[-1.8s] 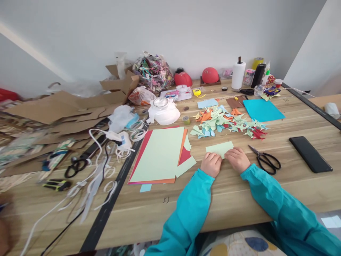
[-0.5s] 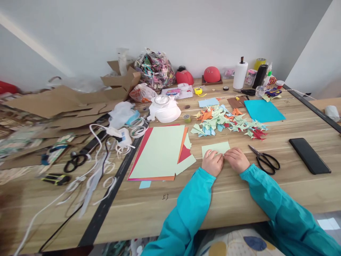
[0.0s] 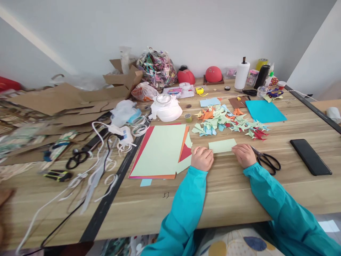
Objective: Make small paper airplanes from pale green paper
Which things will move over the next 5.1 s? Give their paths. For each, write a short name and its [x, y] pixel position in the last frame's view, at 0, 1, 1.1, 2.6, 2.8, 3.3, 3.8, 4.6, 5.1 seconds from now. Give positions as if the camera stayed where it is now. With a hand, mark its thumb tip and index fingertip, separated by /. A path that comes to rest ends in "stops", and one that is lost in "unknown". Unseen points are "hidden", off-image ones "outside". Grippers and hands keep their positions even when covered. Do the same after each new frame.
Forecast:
pale green paper sheet: [222, 146] [220, 148] [221, 148] [215, 147] [207, 142] [222, 150] [220, 151] [227, 153] [218, 143]
left hand: [212, 155]/[215, 155] [219, 157]/[220, 156] [217, 156]/[219, 156] [219, 157]/[221, 154] [210, 152]/[212, 150] [211, 156]/[216, 156] [210, 161]/[216, 150] [222, 163]/[222, 154] [217, 158]/[214, 143]
right hand: [236, 151]/[231, 152] [232, 154]/[228, 155] [234, 153]/[229, 153] [230, 157]/[229, 157] [233, 154]/[232, 155] [234, 152]/[232, 144] [233, 154]/[231, 149] [237, 151]/[230, 153] [234, 153]/[234, 143]

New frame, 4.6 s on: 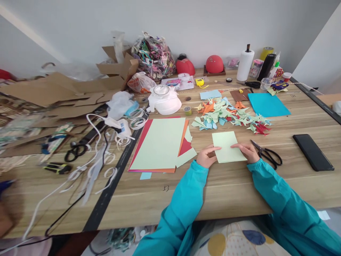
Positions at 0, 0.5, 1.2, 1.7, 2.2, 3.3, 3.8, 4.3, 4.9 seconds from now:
pale green paper sheet: [228, 147] [219, 137] [224, 154] [221, 145] [218, 142] [209, 138] [208, 138] [211, 142] [208, 141]
black-handled scissors: [265, 152] [265, 152] [265, 152] [265, 152] [264, 152] [242, 146] [238, 155] [238, 156] [234, 158]
left hand: [223, 158]/[223, 148] [217, 153]/[214, 137] [218, 152]/[216, 139] [220, 147]/[218, 145] [217, 145]/[216, 143] [204, 139]/[203, 135] [203, 139]/[202, 135] [207, 141]/[205, 136] [208, 141]/[203, 136]
right hand: [238, 146]/[231, 147] [235, 148]/[235, 138] [228, 157]/[225, 155] [233, 148]/[235, 149] [267, 157]/[267, 153] [254, 142]/[236, 143] [247, 146]/[226, 154] [244, 147]/[225, 148] [237, 154]/[223, 148]

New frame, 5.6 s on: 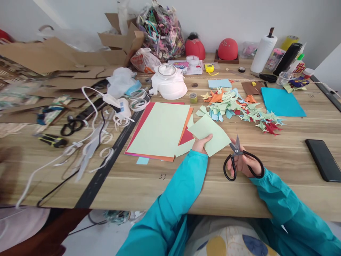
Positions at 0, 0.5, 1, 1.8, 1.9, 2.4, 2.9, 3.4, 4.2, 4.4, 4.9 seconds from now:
right hand: [242, 156]/[228, 144] [240, 159]/[228, 144] [242, 160]/[225, 146] [246, 157]/[225, 148] [247, 158]/[226, 148] [251, 152]/[226, 144] [254, 150]/[227, 142] [251, 150]/[224, 148] [253, 147]/[226, 146] [253, 148]/[226, 148] [257, 145]/[229, 142]

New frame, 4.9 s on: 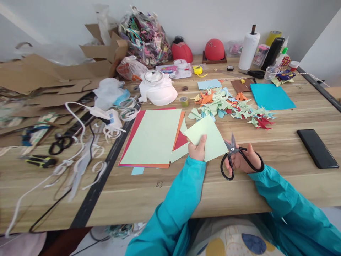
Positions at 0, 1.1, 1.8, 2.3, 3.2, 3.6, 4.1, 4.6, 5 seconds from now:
pale green paper sheet: [207, 138] [215, 147] [213, 146] [215, 148] [216, 149] [216, 150] [216, 150] [222, 154] [224, 158]
black-handled scissors: [238, 156] [241, 158] [241, 155] [241, 156] [241, 155] [240, 154] [241, 153] [243, 153] [245, 154]
left hand: [205, 135]/[204, 134] [211, 139]/[208, 135] [208, 137]/[204, 134] [212, 139]/[209, 136] [213, 140]/[209, 137] [213, 140]/[210, 137] [213, 140]/[210, 138] [217, 143]/[216, 141] [215, 142]/[215, 139]
right hand: [248, 142]/[222, 141] [248, 150]/[224, 151] [251, 141]/[223, 148] [250, 141]/[223, 150] [252, 141]/[225, 143] [251, 141]/[224, 145] [253, 140]/[224, 141] [253, 140]/[227, 140] [253, 141]/[228, 143]

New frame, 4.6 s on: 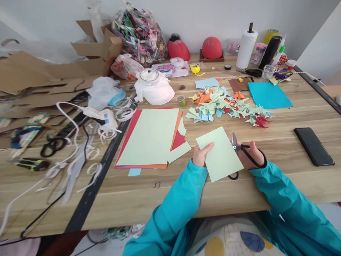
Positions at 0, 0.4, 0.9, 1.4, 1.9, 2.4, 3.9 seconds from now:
pale green paper sheet: [220, 154] [222, 158] [221, 158] [220, 158] [220, 158] [221, 161] [224, 164]

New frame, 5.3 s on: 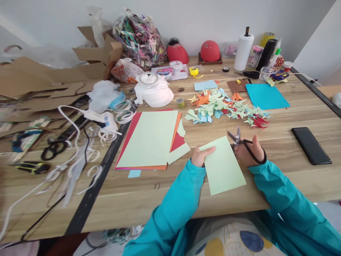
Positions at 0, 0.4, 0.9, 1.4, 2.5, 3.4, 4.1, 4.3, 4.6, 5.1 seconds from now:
pale green paper sheet: [222, 165] [218, 155] [217, 157] [222, 159] [230, 146] [217, 143] [219, 140] [220, 141] [222, 144] [222, 144]
black-handled scissors: [244, 146] [247, 141] [257, 145] [266, 143] stops
left hand: [216, 147]/[215, 148] [214, 145]/[213, 144] [215, 148]/[212, 143] [215, 149]/[213, 142] [211, 150]/[221, 137] [213, 149]/[217, 149] [212, 147]/[215, 145] [211, 146]/[214, 144] [212, 146]/[214, 143] [223, 158]/[228, 153]
right hand: [256, 131]/[228, 133] [248, 136]/[242, 127] [255, 147]/[258, 140] [235, 148]/[228, 150] [237, 134]/[234, 135] [227, 156]/[225, 145] [230, 145]/[231, 144] [231, 143]/[233, 141] stops

